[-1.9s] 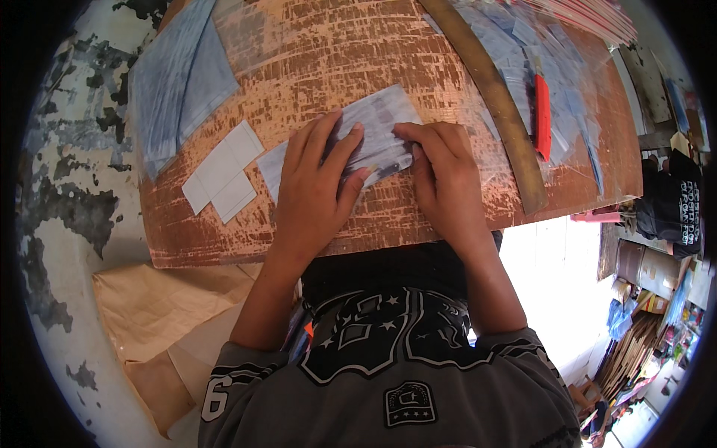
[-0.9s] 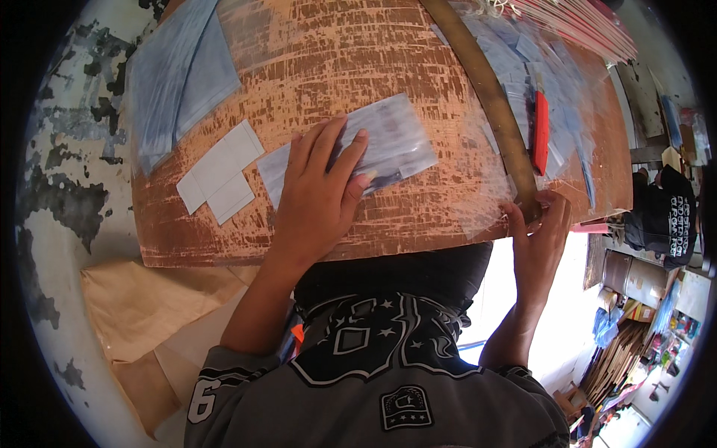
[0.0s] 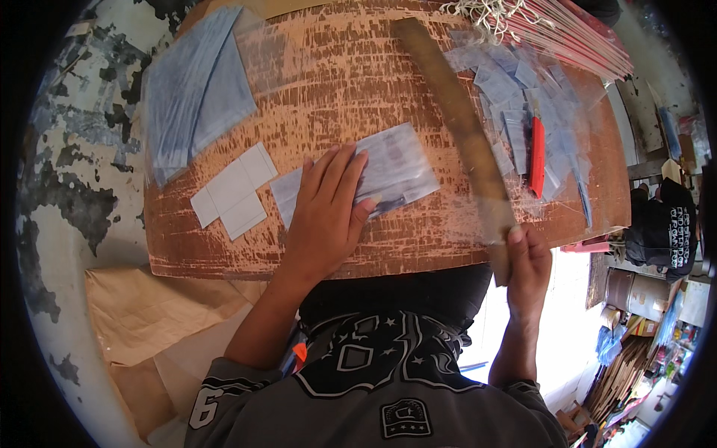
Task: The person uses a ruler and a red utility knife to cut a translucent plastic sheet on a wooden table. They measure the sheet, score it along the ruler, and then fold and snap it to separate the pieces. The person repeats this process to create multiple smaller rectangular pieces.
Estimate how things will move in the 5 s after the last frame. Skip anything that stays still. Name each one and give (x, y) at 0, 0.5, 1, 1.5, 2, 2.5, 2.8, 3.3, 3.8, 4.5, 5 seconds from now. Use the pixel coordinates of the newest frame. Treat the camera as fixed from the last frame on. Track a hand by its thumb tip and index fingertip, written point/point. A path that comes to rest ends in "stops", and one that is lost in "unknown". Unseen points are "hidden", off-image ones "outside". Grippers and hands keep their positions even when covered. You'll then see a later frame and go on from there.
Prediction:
long brown metal ruler: (468, 139) (381, 184) (379, 186) (380, 187) (381, 186) (384, 186) (382, 191) (378, 184) (388, 187) (382, 194) (384, 192)
small clear plastic scrap: (476, 221) (400, 283) (392, 285) (397, 287) (397, 287) (411, 286) hidden hidden hidden hidden hidden
right hand: (515, 226)/(503, 242) (428, 289)/(426, 296) (416, 292)/(416, 294) (421, 289)/(422, 296) (421, 289)/(421, 295) (440, 287)/(436, 287) (513, 254)/(500, 256) (507, 323)/(520, 316) (463, 447)/outside (522, 160)/(547, 142) (523, 153)/(549, 132)

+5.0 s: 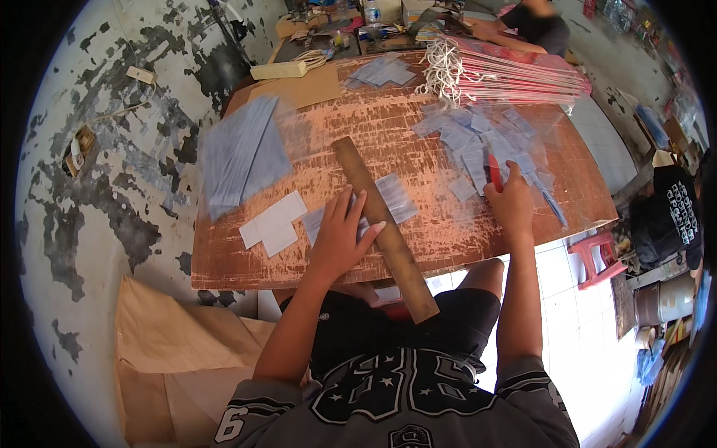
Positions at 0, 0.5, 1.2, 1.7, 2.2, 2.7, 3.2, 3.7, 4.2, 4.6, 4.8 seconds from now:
red utility knife: (494, 175) (514, 178) (477, 211) (472, 216) (467, 212) (471, 211) (479, 211) (481, 208) stops
right hand: (492, 184)/(509, 162) (519, 172)/(514, 158) (478, 203)/(475, 184) (472, 211)/(475, 192) (466, 218)/(482, 190) (467, 219)/(486, 191) (473, 224)/(490, 191) (473, 217)/(490, 191) stops

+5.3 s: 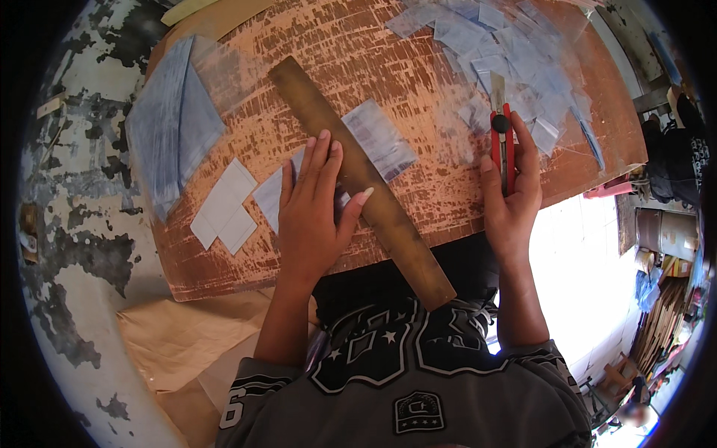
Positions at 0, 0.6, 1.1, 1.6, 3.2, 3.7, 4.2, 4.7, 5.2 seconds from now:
red utility knife: (503, 146) (503, 145) (416, 159) (378, 163) (391, 156) (377, 158) (424, 237) (384, 153) (376, 156)
right hand: (493, 160)/(517, 117) (493, 158)/(517, 116) (424, 175)/(413, 128) (397, 177)/(369, 133) (410, 173)/(384, 128) (396, 172)/(366, 130) (440, 259)/(416, 209) (399, 166)/(376, 123) (395, 169)/(368, 128)

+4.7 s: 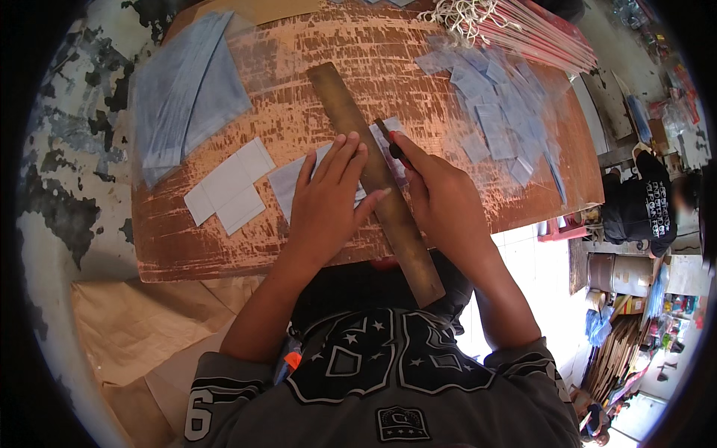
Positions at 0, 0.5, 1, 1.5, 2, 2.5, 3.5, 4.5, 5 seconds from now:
long brown metal ruler: (378, 178) (376, 177) (377, 179) (378, 178) (378, 178) (379, 182) (370, 186) (446, 154) (459, 145)
red utility knife: (403, 162) (392, 164) (428, 243) (401, 160) (393, 168) (431, 248) (476, 135) (480, 140) (480, 140)
left hand: (381, 193)/(361, 147) (381, 194)/(362, 149) (380, 194)/(362, 149) (380, 193)/(362, 147) (381, 194)/(364, 148) (382, 196)/(365, 150) (375, 198)/(360, 152) (380, 207)/(360, 146) (377, 207)/(362, 146)
right hand: (413, 176)/(402, 136) (407, 178)/(391, 140) (437, 265)/(431, 218) (409, 170)/(396, 134) (406, 185)/(392, 146) (447, 267)/(435, 226) (470, 163)/(481, 140) (478, 217)/(490, 217) (487, 216)/(504, 206)

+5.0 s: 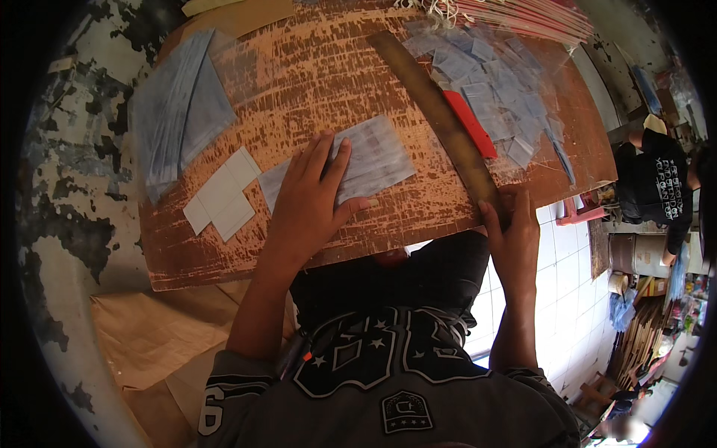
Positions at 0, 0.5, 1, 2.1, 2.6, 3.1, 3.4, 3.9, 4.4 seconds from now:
red utility knife: (469, 122) (469, 122) (469, 122) (469, 122) (469, 122) (465, 117) (472, 113) (498, 122) (525, 163)
left hand: (367, 203)/(346, 142) (369, 200)/(345, 143) (370, 196)/(346, 141) (368, 197)/(345, 142) (370, 197)/(345, 142) (369, 199)/(343, 144) (368, 197)/(342, 142) (358, 190)/(348, 147) (353, 189)/(348, 148)
right hand: (486, 203)/(505, 191) (487, 198)/(500, 178) (408, 184)/(400, 172) (401, 176)/(400, 167) (461, 141)/(464, 125) (463, 127)/(474, 110) (470, 122)/(480, 104) (496, 115)/(487, 112) (532, 155)/(504, 148)

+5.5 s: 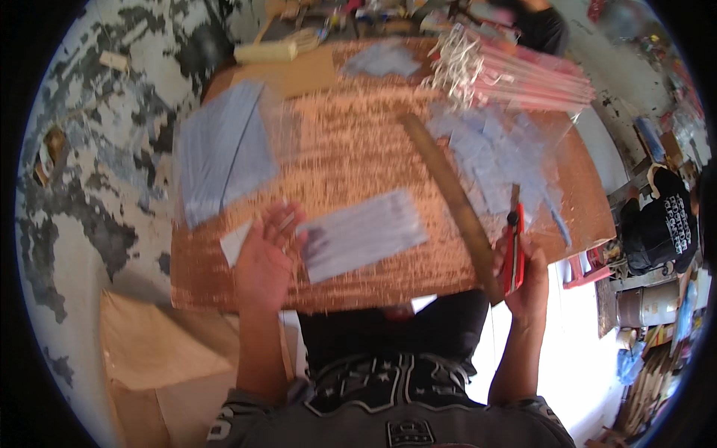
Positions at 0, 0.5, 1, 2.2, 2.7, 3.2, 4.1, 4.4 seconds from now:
red utility knife: (514, 245) (476, 233) (405, 251) (451, 221) (460, 216) (457, 216) stops
left hand: (254, 223)/(280, 204) (251, 270)/(280, 249) (268, 272)/(290, 252) (279, 274)/(291, 250) (274, 273)/(291, 251) (274, 275)/(292, 254) (268, 254)/(283, 233) (270, 255)/(281, 235)
right hand: (528, 235)/(505, 228) (460, 245)/(460, 229) (410, 257)/(393, 231) (433, 222)/(434, 209) (439, 223)/(438, 211) (437, 223)/(434, 211) stops

